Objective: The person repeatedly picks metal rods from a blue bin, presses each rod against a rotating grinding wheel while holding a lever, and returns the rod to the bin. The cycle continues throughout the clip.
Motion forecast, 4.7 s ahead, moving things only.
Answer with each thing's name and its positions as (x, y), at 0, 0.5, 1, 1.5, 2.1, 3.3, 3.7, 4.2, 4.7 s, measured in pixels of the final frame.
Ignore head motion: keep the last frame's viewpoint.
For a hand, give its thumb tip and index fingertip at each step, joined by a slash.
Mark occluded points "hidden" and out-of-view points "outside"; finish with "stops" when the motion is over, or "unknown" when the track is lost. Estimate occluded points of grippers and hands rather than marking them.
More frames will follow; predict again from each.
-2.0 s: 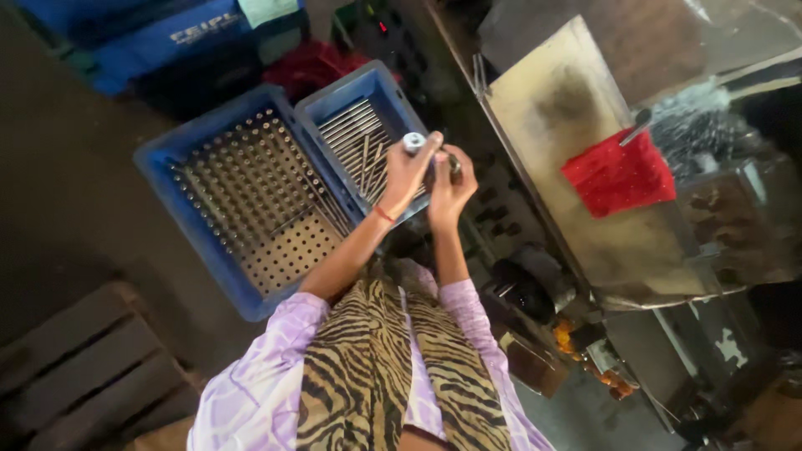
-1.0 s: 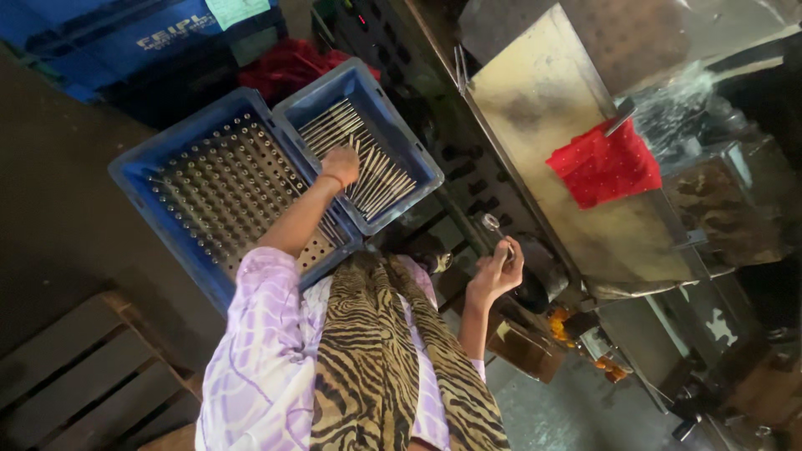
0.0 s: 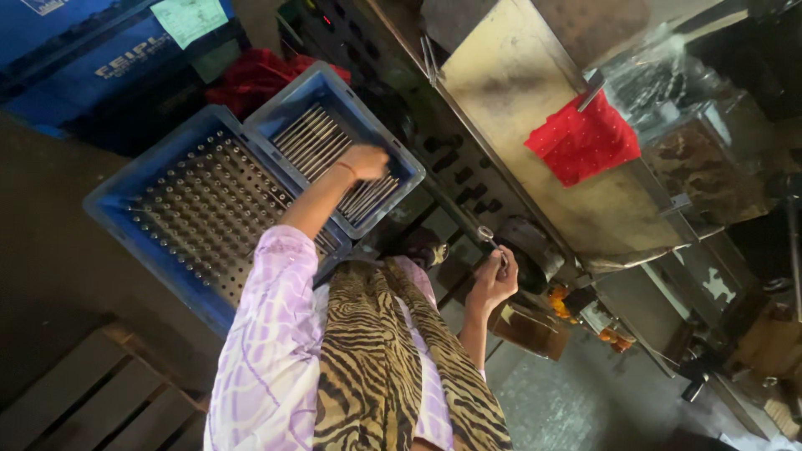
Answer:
steel rod: hidden hidden hidden hidden hidden hidden (302, 223) (348, 210) (433, 207)
metal ring clamp: (485, 234) (483, 233) (483, 233) (479, 241) (468, 227) (465, 236) (455, 238) (449, 217) (441, 206)
small metal wrench: (500, 258) (498, 257) (497, 256) (495, 263) (484, 248) (481, 256) (472, 260) (465, 239) (458, 227)
left hand: (388, 167)/(381, 166) (397, 192)/(401, 170) (360, 166)/(349, 149) (333, 134)/(331, 129) (362, 167)/(360, 158) (299, 193)/(305, 209) (305, 204)/(302, 211) (339, 222)/(338, 219) (438, 219)/(445, 198)
right hand: (496, 251)/(499, 246) (494, 250)/(496, 245) (493, 250)/(496, 245) (489, 257)/(492, 251) (479, 241)/(482, 236) (475, 250)/(478, 244) (466, 254)/(470, 248) (459, 235)/(464, 229) (462, 232)/(463, 222)

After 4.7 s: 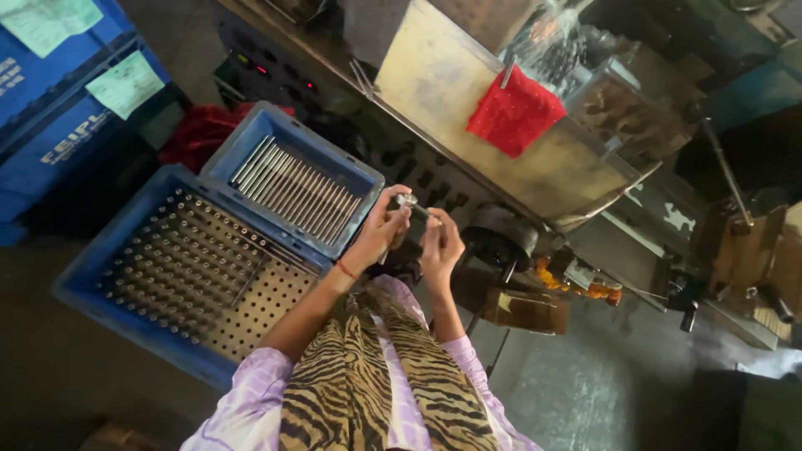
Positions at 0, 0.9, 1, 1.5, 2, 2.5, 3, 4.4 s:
steel rod: (401, 204) (439, 195) (452, 196) (552, 141) (564, 64) (552, 44) (557, 27) outside
steel rod: hidden hidden hidden hidden (562, 8) (559, 15) (564, 26) (558, 37)
metal ring clamp: (407, 200) (442, 192) (455, 193) (562, 135) (559, 77) (556, 35) (554, 2) outside
metal ring clamp: hidden hidden hidden hidden outside outside (554, 3) (548, 36)
small metal wrench: (429, 215) (461, 216) (471, 218) (555, 186) hidden hidden hidden hidden
long metal tailstock lever: (728, 173) (728, 173) (728, 173) (728, 173) (724, 174) (706, 185) (708, 180) (721, 191)
left hand: (407, 213)/(410, 193) (460, 202)/(451, 200) (473, 204)/(462, 200) (570, 154)/(560, 151) (590, 16)/(580, 16) (567, 5)/outside (570, 2)/outside (560, 47)/(549, 55)
right hand: (433, 219)/(431, 210) (462, 216)/(463, 217) (473, 217)/(472, 216) (550, 180)/(553, 174) (747, 175)/(754, 187) (740, 203)/(723, 227) (749, 203)/(733, 222) (596, 275)/(587, 266)

